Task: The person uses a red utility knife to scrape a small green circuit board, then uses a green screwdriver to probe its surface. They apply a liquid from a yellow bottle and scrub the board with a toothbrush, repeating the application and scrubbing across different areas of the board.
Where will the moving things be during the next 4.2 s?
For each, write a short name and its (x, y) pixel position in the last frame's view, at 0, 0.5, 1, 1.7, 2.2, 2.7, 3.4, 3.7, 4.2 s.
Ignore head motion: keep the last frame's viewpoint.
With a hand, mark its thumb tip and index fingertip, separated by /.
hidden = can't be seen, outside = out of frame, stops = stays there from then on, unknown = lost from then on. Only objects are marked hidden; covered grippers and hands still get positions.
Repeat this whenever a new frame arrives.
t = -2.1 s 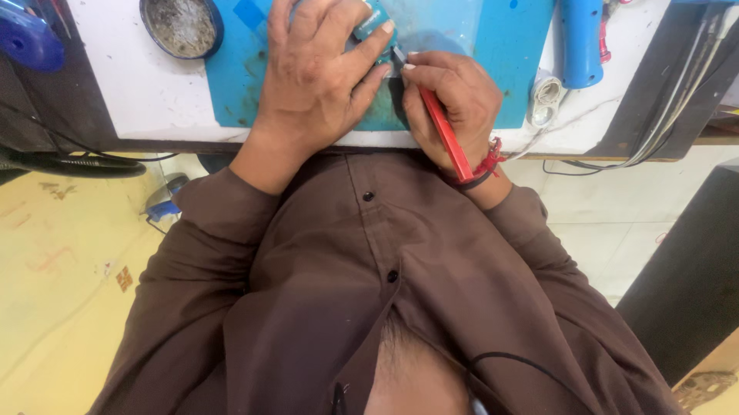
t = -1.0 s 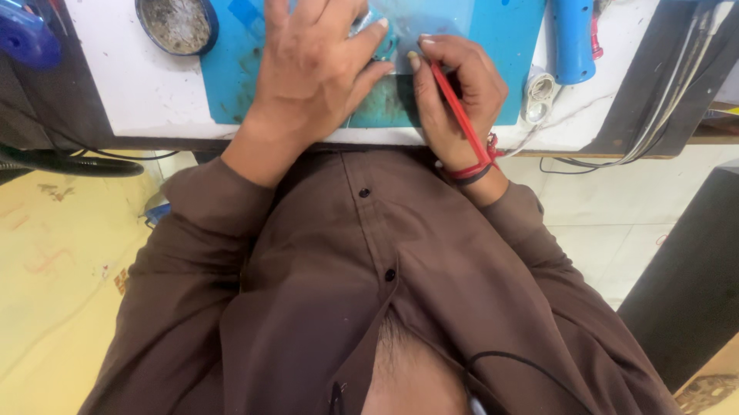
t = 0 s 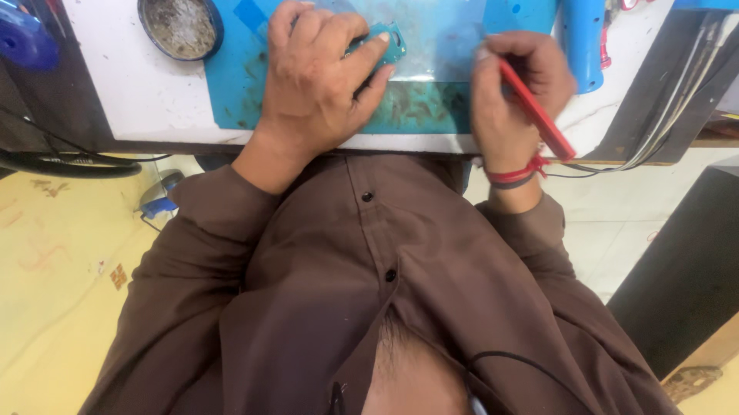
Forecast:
red utility knife: (529, 101) (466, 90) (460, 91) stops
right hand: (489, 44)/(494, 43) (413, 45)/(422, 47) (413, 50)/(419, 49) stops

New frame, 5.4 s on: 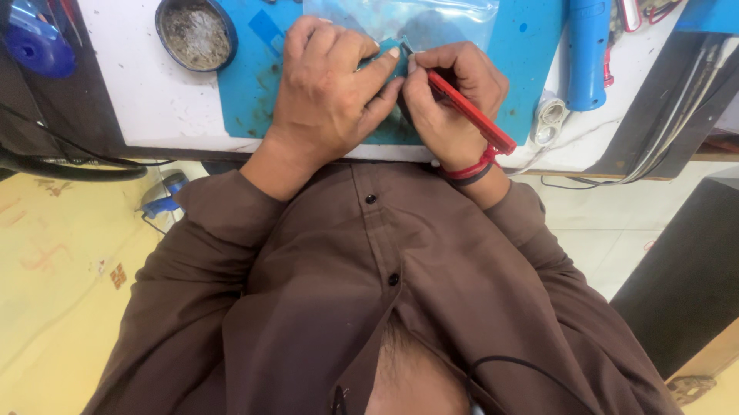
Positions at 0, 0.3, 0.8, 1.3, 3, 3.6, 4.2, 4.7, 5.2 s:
red utility knife: (463, 104) (463, 103) (461, 102) (461, 103) hidden hidden (559, 5) stops
green-handled soldering iron: hidden hidden hidden hidden hidden (737, 148) (461, 105) stops

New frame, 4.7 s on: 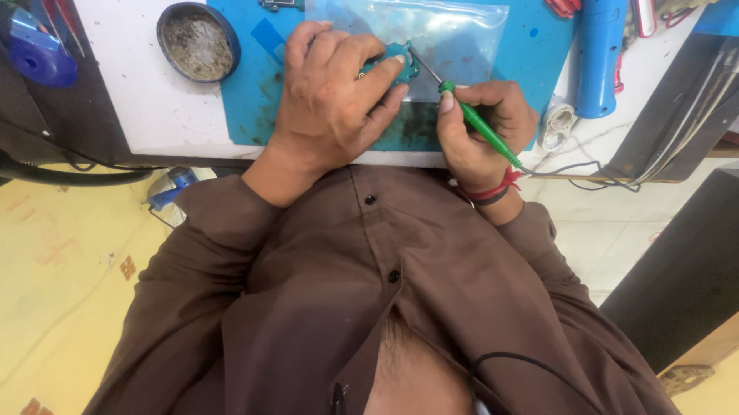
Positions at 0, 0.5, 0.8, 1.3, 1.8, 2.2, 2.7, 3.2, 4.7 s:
left hand: (393, 88)/(391, 63) (394, 87)/(395, 63) (392, 89)/(395, 63) (395, 88)/(396, 64) (394, 88)/(395, 63) (395, 88)/(397, 63) (394, 89)/(396, 63) (394, 88)/(395, 64) (395, 94)/(386, 47)
right hand: (446, 95)/(461, 94) (448, 93)/(464, 93) (451, 92)/(465, 92) (449, 91)/(463, 92) (449, 92)/(464, 93) (449, 91)/(464, 92) (447, 92)/(462, 93) (446, 93)/(461, 94) (458, 83)/(472, 83)

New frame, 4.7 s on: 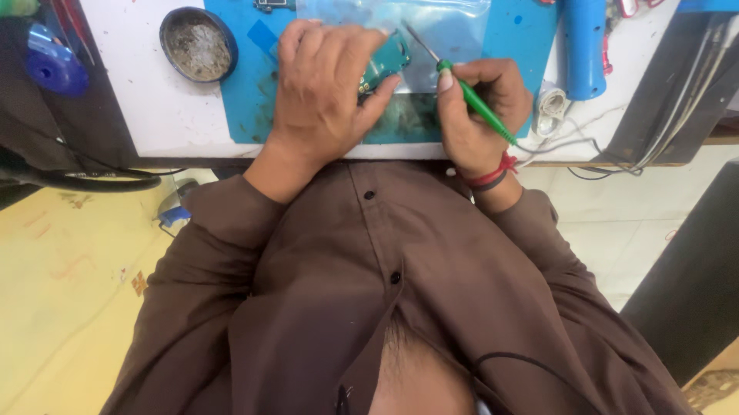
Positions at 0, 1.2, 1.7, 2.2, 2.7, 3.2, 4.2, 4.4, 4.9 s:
small green circuit board: (383, 60) (376, 50) stops
green-handled soldering iron: (464, 90) (445, 115) (442, 115) (442, 116) (444, 114) (442, 113) stops
left hand: (387, 83)/(375, 36) (370, 78)/(360, 45) (367, 83)/(355, 33) (368, 84)/(353, 28) stops
right hand: (448, 71)/(462, 71) (430, 102)/(444, 100) (428, 102)/(441, 99) (428, 100)/(441, 100) (428, 100)/(441, 98) (426, 98)/(440, 96) stops

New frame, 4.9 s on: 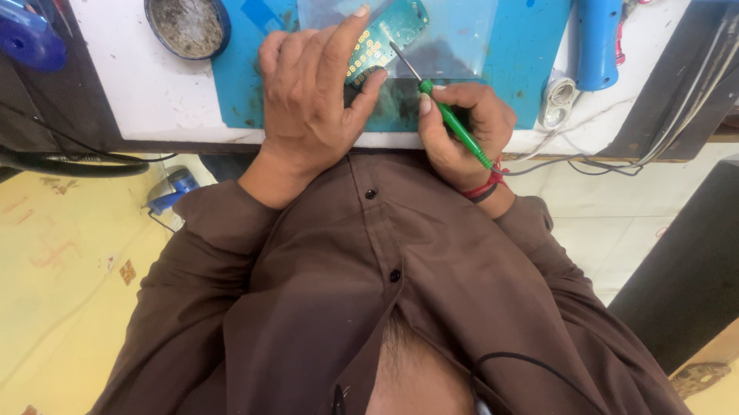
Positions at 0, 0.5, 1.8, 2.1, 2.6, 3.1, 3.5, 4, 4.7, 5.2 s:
green-handled soldering iron: (442, 108) (442, 107) (437, 107) (437, 106) (437, 105) (437, 100) (438, 103) (437, 94) (448, 92) (442, 98)
left hand: (370, 78)/(354, 17) (370, 77)/(354, 17) (369, 77)/(354, 19) (370, 77)/(354, 18) (370, 76)/(357, 17) (370, 76)/(355, 14) (376, 73)/(356, 12) (379, 67)/(361, 3) (388, 72)/(371, 7) (388, 74)/(373, 5)
right hand: (427, 94)/(441, 91) (427, 94)/(441, 90) (422, 94)/(436, 89) (422, 93)/(437, 88) (422, 93)/(437, 87) (421, 91)/(436, 83) (421, 92)/(436, 84) (422, 87)/(435, 79) stops

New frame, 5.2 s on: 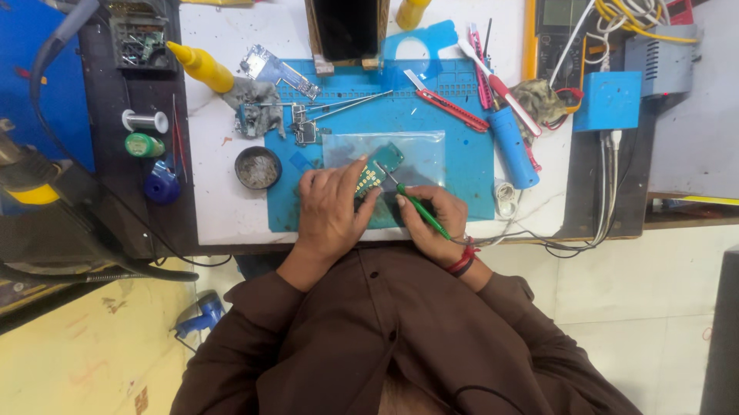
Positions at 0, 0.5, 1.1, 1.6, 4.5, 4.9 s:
green-handled soldering iron: (417, 205) (415, 203) (420, 201) (466, 205) hidden hidden
right hand: (402, 198)/(410, 190) (402, 196)/(408, 189) (406, 194)/(413, 186) (454, 191)/(460, 190) (448, 142)/(439, 114) (415, 203)/(408, 154)

